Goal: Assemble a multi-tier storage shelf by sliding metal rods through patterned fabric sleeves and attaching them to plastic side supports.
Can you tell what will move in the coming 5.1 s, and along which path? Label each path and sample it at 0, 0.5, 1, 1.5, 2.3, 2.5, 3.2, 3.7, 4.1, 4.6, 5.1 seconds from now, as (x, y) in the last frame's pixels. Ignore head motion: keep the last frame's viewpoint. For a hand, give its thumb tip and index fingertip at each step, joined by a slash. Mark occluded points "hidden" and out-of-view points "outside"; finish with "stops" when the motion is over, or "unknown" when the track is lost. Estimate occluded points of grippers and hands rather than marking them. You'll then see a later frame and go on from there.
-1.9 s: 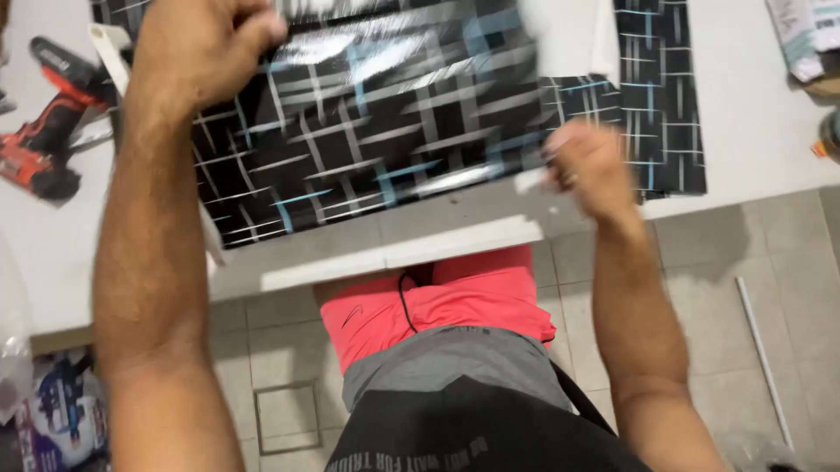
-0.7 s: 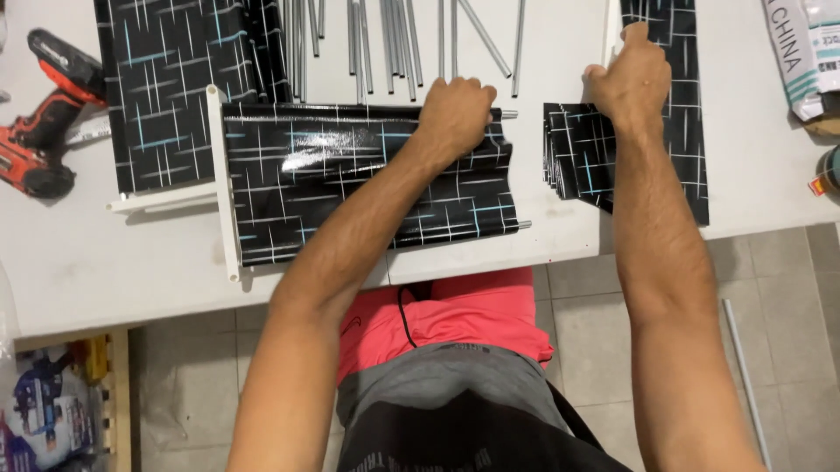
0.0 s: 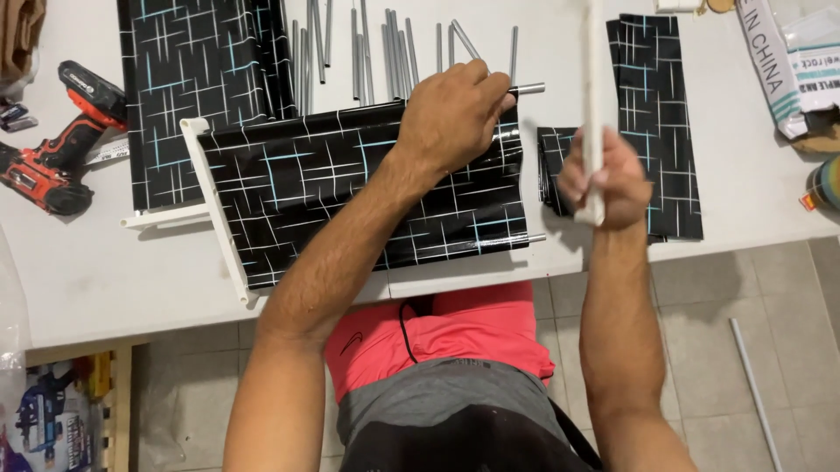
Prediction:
black patterned fabric shelf with rods and end support: (365, 190) (363, 200) (367, 206) (366, 215) (350, 227) (348, 225) (344, 229) (324, 242) (332, 245) (359, 229) (363, 223)
white plastic side support: (593, 111) (555, 216) (540, 207) (543, 219) (510, 239) (496, 236) (466, 251) (329, 386) (293, 409) (492, 239) (502, 189)
left hand: (512, 98)/(494, 98) (518, 109)/(498, 108) (525, 128)/(506, 128) (511, 138)/(510, 142) (521, 133)/(524, 139) (522, 132)/(523, 137) (509, 150)/(517, 138) (522, 189)/(531, 186) (523, 188)/(533, 185) (516, 164)/(513, 157) (482, 162)/(500, 140)
right hand: (593, 176)/(578, 144) (573, 139)/(538, 119) (579, 112)/(564, 92) (579, 115)/(570, 111) (589, 109)/(582, 116) (581, 106)/(575, 118) (606, 104)/(554, 94) (622, 121)/(497, 62) (604, 120)/(492, 80) (570, 111)/(553, 84) (516, 230)/(538, 250)

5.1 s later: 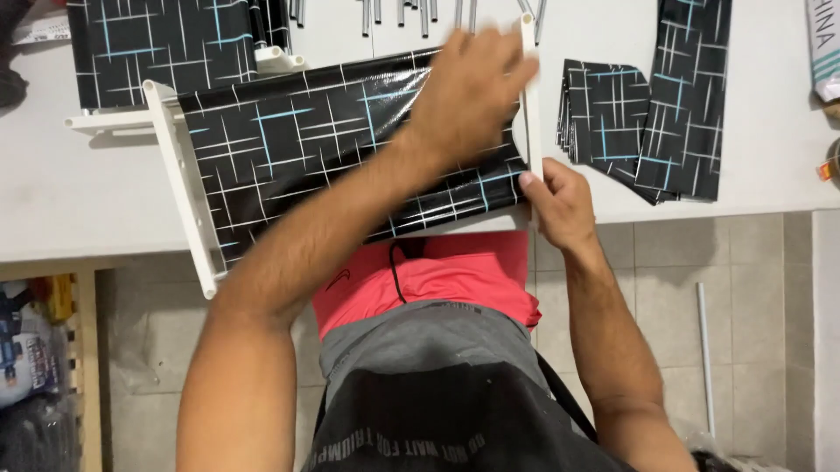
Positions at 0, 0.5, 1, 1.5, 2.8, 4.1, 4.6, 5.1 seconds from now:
black patterned fabric shelf with rods and end support: (357, 151) (344, 152) (333, 152) (340, 141) (361, 141) (384, 123) (380, 126) (374, 134)
white plastic side support: (532, 118) (523, 123) (517, 129) (534, 116) (577, 123) (590, 121) stops
left hand: (501, 89)/(527, 63) (494, 205)/(500, 198) (479, 216)/(476, 214) (499, 206)/(518, 193) (562, 223)/(550, 220) (562, 259)/(558, 223) (562, 245)/(555, 220) (551, 234)/(553, 223)
right hand: (525, 174)/(547, 197) (518, 188)/(518, 178) (509, 202)/(510, 172) (546, 197)/(550, 165) (584, 182)/(576, 177) (582, 178)/(568, 194) (585, 175)/(571, 186) (583, 171)/(563, 191)

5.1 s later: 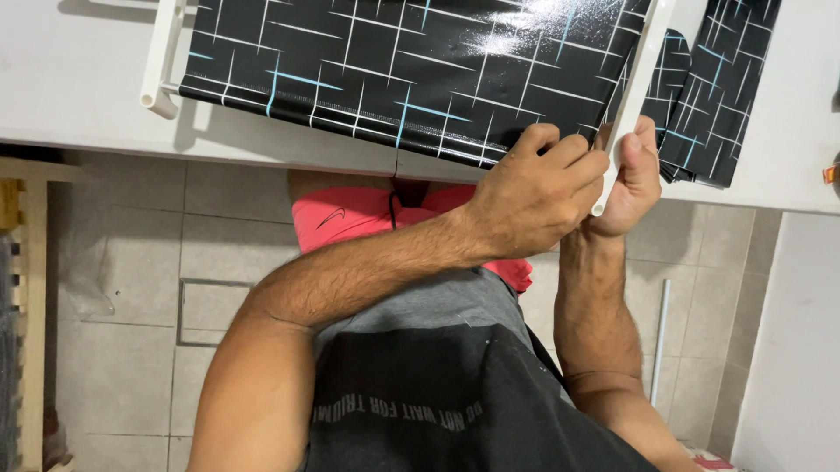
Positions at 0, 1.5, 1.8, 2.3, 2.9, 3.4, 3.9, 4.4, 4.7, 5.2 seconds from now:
black patterned fabric shelf with rods and end support: (409, 52) (425, 39) (421, 32) (415, 34) (413, 35) (406, 46) (405, 49) (407, 39) (413, 35) (421, 29)
white plastic side support: (640, 79) (644, 76) (639, 71) (623, 68) (634, 68) (629, 67) (625, 70) (620, 66) (623, 67) (616, 67)
left hand: (589, 188)/(589, 179) (591, 188)/(588, 159) (588, 171)/(590, 150) (583, 155)/(586, 138) (574, 201)/(578, 160) (581, 201)/(582, 159) (579, 208)/(579, 165) (577, 163)/(566, 160) (578, 158)/(581, 157) (573, 172)/(563, 171)
right hand: (623, 131)/(597, 151) (628, 129)/(618, 129) (626, 123)/(615, 123) (608, 121)/(603, 122) (632, 118)/(611, 130) (626, 112)/(608, 130) (622, 111)/(600, 131) (614, 109)/(591, 129) (617, 109)/(594, 133) (560, 114)/(574, 131)

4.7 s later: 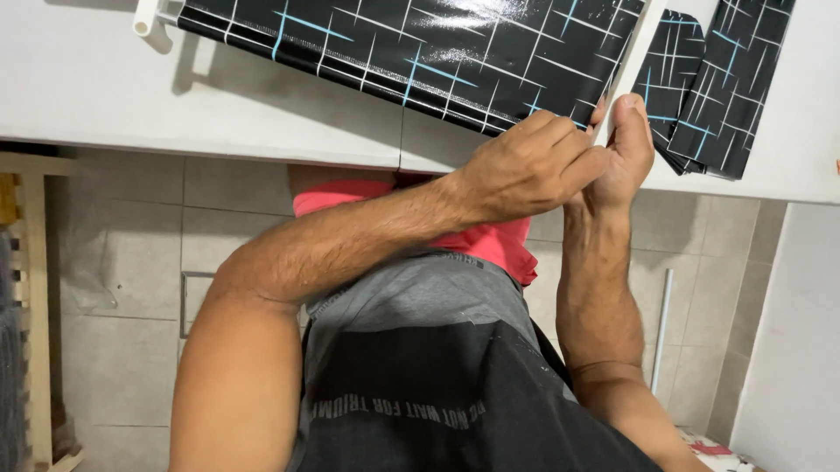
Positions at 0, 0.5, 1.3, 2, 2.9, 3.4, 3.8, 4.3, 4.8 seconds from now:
black patterned fabric shelf with rods and end support: (413, 24) (422, 17) (426, 40) (429, 63) (436, 66) (417, 54) (436, 44) (402, 58) (359, 69)
white plastic side support: (633, 55) (626, 56) (669, 75) (699, 91) (711, 94) (646, 76) (653, 83) (613, 84) (587, 93)
left hand: (585, 154)/(588, 152) (580, 167)/(569, 166) (194, 0)/outside (179, 85)/outside (203, 77)/(206, 45) (412, 133)/(400, 115) (517, 170)/(523, 147) (485, 188)/(493, 168) (478, 188)/(478, 196)
right hand: (626, 99)/(601, 125) (566, 106)/(581, 123) (588, 128)/(627, 76) (609, 141)/(658, 75) (712, 133)/(653, 90) (638, 109)/(597, 142) (637, 124)/(588, 146) (595, 123)/(552, 132) (603, 138)/(564, 167)

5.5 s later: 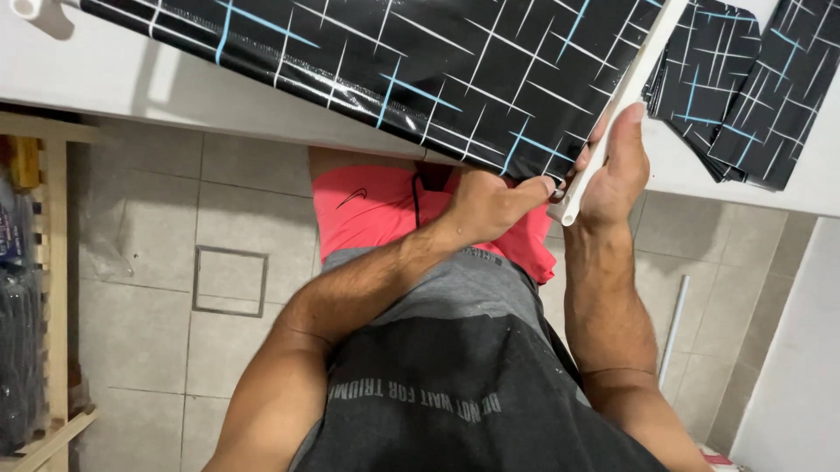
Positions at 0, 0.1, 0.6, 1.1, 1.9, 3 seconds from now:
black patterned fabric shelf with rods and end support: (374, 37) (380, 39) (381, 35) (380, 39) (383, 50) (473, 21)
white plastic side support: (633, 85) (632, 79) (626, 79) (624, 83) (622, 90) (659, 84)
left hand: (538, 194)/(533, 198) (538, 191)/(535, 197) (544, 189)/(524, 194) (541, 187)/(538, 178) (547, 196)/(540, 180) (561, 165)/(514, 204)
right hand: (646, 121)/(596, 146) (642, 109)/(598, 136) (637, 112)/(597, 146) (639, 121)/(594, 155) (637, 120)/(596, 154) (642, 119)/(609, 56)

